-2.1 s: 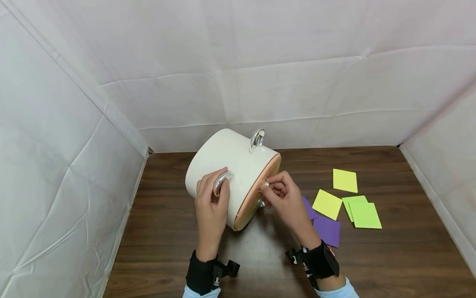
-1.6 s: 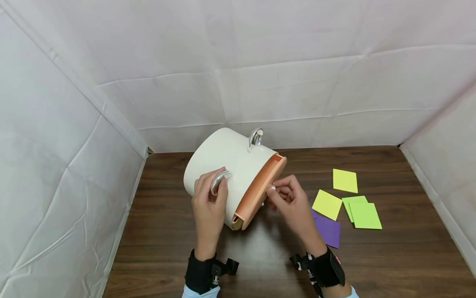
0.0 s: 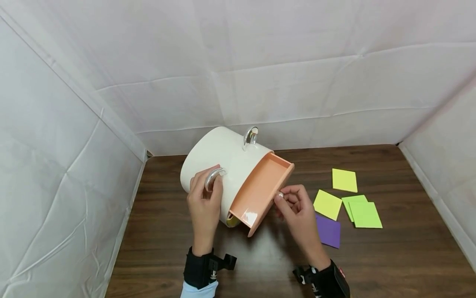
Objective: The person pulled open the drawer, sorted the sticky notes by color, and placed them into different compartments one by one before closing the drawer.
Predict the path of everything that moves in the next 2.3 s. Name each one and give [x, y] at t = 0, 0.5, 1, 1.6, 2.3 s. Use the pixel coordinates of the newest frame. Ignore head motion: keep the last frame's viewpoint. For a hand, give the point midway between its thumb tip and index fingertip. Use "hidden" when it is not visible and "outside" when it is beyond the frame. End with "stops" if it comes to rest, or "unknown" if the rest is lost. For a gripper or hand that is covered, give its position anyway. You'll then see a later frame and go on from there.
right hand: [280, 193] [280, 195] [299, 203] [306, 210] [302, 211]

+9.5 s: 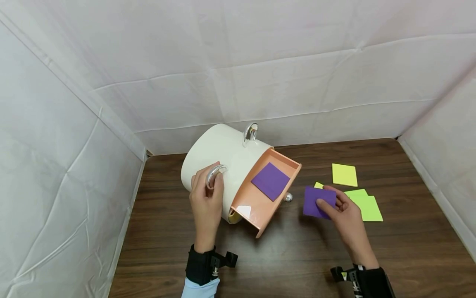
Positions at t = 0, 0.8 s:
purple sticky note pad: [320, 203] [324, 177]
right hand: [320, 192] [326, 173]

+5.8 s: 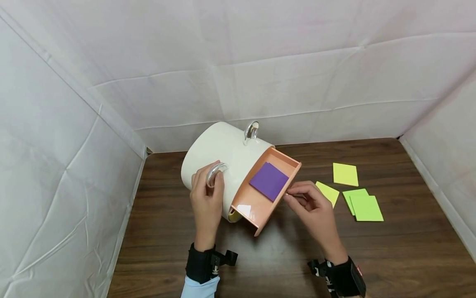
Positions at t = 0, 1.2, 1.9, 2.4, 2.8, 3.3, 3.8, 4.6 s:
peach drawer: [266, 189] [258, 180] [252, 177] stops
yellow drawer: [234, 218] [234, 218] [234, 218] [234, 218] [234, 218] [251, 192] [252, 192] [259, 190]
purple sticky note pad: [269, 180] [255, 172] hidden hidden hidden hidden hidden hidden
right hand: [287, 194] [268, 180] [260, 175] [261, 175] [268, 177] [259, 182] [260, 183] [268, 186]

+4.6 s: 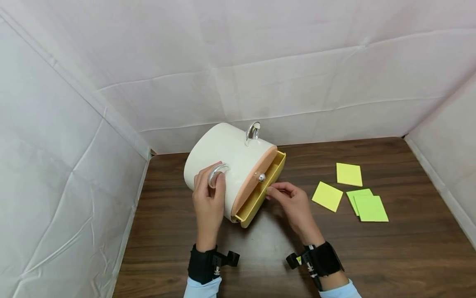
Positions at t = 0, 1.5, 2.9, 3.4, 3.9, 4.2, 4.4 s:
yellow drawer: [261, 190] [269, 195] stops
yellow sticky note pad: [327, 196] [327, 196] [324, 205] [327, 200] [328, 199] [325, 190] [319, 185]
right hand: [270, 187] [298, 194] [326, 199] [333, 192] [335, 190] [333, 183] [329, 178]

